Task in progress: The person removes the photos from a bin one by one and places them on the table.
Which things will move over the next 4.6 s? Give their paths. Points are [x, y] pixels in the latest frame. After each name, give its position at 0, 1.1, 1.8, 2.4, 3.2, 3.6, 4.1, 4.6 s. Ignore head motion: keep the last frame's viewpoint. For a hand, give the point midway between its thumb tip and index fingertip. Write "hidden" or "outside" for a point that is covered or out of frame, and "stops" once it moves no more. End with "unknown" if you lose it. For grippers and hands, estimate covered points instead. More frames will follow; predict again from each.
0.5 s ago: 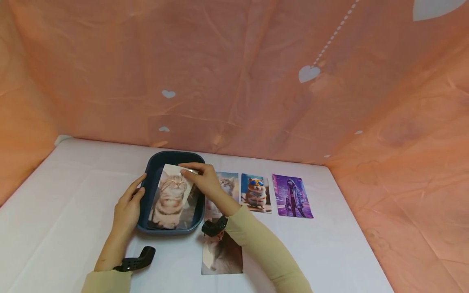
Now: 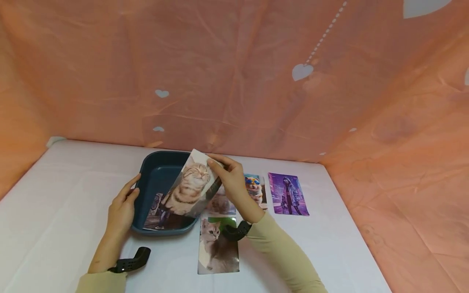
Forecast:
ginger tabby cat photo: [192, 185] [250, 232] [260, 237] stops
right hand: [206, 159] [247, 202] [255, 209] [248, 203] [177, 184] [164, 189] [161, 194] [162, 195]

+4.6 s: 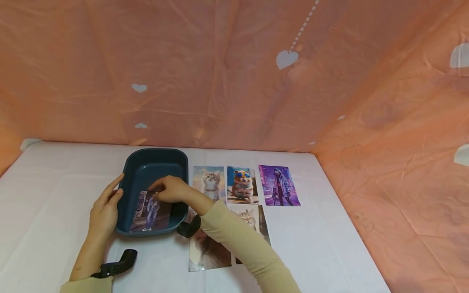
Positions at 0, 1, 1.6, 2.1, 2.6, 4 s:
photo of person in blue outfit: [152, 212] [160, 194] [199, 190] [225, 202] [245, 214] [282, 222]
right hand: [148, 194] [171, 174] [208, 173] [227, 183] [244, 197] [277, 206]

